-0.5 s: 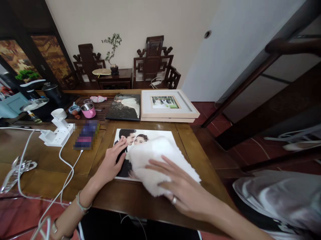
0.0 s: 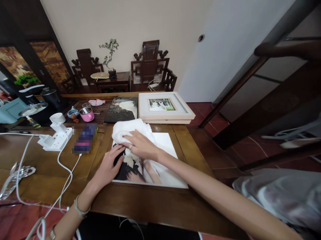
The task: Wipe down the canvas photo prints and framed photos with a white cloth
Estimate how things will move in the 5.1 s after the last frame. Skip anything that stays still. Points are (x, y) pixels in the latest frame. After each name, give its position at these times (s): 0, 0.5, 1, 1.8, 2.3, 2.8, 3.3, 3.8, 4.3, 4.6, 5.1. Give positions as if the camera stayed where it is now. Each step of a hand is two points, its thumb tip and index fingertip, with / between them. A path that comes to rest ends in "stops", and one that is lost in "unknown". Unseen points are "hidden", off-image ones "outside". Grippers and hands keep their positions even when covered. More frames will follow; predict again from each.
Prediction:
white cloth: (134, 133) (176, 155) (166, 144) (167, 143) (169, 167) (166, 137) (170, 179) (169, 143) (171, 158) (164, 133) (170, 179)
left hand: (124, 156)/(128, 147) (123, 155)/(128, 146) (126, 154)/(126, 142) stops
right hand: (124, 142)/(121, 141) (172, 174)/(167, 176) (163, 157)/(159, 158) (164, 158)/(158, 158) (172, 192)/(161, 193) (162, 148)/(156, 147) (177, 209)/(164, 209) (165, 159)/(157, 157) (171, 178)/(160, 177) (158, 145)/(153, 143) (171, 209)/(156, 206)

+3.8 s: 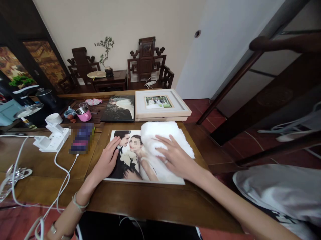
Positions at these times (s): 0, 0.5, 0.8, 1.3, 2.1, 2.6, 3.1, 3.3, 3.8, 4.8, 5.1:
white cloth: (166, 140) (167, 155) (161, 130) (167, 176) (153, 181) (144, 132) (152, 175) (160, 147) (138, 173) (147, 132) (171, 154)
left hand: (119, 150)/(123, 140) (119, 149)/(123, 140) (119, 149)/(123, 140) (119, 150)/(123, 139) (120, 149)/(123, 140) (119, 150)/(123, 140) (119, 150)/(123, 140) (119, 150)/(123, 140) (111, 146)/(116, 135) (120, 151)/(124, 142) (120, 150)/(123, 141)
right hand: (162, 156)/(154, 154) (167, 175)/(157, 174) (155, 143)/(150, 140) (168, 206)/(154, 203) (147, 211)/(138, 207) (137, 146)/(128, 140) (151, 204)/(140, 201) (156, 165)/(144, 160) (139, 203)/(128, 199) (140, 139)/(134, 137) (168, 171)/(160, 171)

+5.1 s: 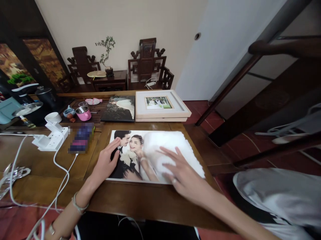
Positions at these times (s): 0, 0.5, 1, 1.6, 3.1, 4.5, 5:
white cloth: (171, 155) (163, 139) (169, 170) (158, 134) (152, 170) (142, 135) (166, 163)
right hand: (168, 171)/(160, 171) (159, 153)/(153, 153) (173, 199)/(160, 200) (153, 145)/(147, 144) (152, 197)/(141, 195) (134, 150)/(126, 144) (164, 186)/(152, 183)

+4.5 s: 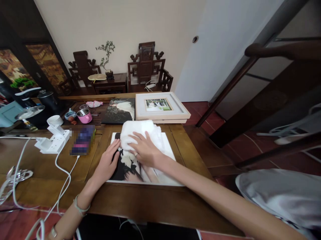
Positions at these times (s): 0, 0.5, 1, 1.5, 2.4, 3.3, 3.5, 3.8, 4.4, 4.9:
white cloth: (142, 137) (167, 165) (138, 157) (163, 159) (166, 139) (161, 141) (168, 169) (161, 159) (164, 164) (155, 136)
left hand: (120, 152)/(122, 142) (120, 152)/(122, 142) (112, 148)/(116, 137) (122, 153)/(124, 143) stops
right hand: (134, 152)/(126, 146) (165, 188)/(153, 185) (132, 183)/(122, 178) (162, 181)/(156, 181) (159, 151)/(153, 150) (156, 155)/(150, 154) (166, 193)/(155, 192) (159, 178)/(150, 177) (162, 187)/(154, 186) (148, 150)/(142, 148)

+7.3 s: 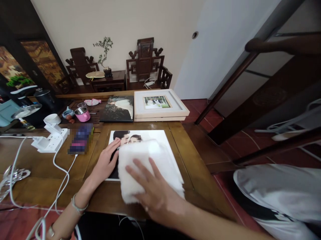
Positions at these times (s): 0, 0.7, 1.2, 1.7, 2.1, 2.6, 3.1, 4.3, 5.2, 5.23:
white cloth: (148, 169) (136, 143) (154, 157) (125, 133) (157, 131) (162, 165) (160, 140) (168, 164) (167, 155) (169, 160)
left hand: (120, 151)/(124, 142) (111, 146)/(115, 136) (120, 152)/(123, 143) (120, 153)/(126, 146) (120, 153)/(125, 144) (120, 152)/(121, 140) stops
right hand: (139, 200)/(131, 196) (128, 166)/(121, 161) (151, 180)/(145, 179) (114, 139)/(111, 137) (148, 138)/(144, 138) (157, 190)/(151, 192) (153, 156)/(149, 156) (160, 189)/(157, 191) (161, 175)/(157, 177) (163, 182)/(159, 186)

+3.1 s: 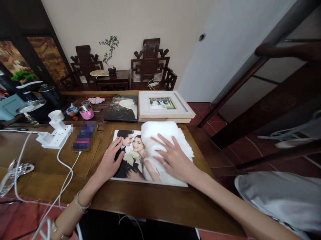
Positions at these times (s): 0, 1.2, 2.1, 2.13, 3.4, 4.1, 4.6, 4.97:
white cloth: (166, 141) (173, 166) (172, 156) (174, 162) (168, 178) (159, 153) (161, 145) (162, 141)
right hand: (158, 157)/(153, 157) (164, 190)/(162, 193) (166, 176)/(161, 178) (168, 184)/(164, 187) (162, 205)/(154, 205) (150, 172)/(141, 169) (158, 163)/(147, 159) (152, 156)/(145, 151)

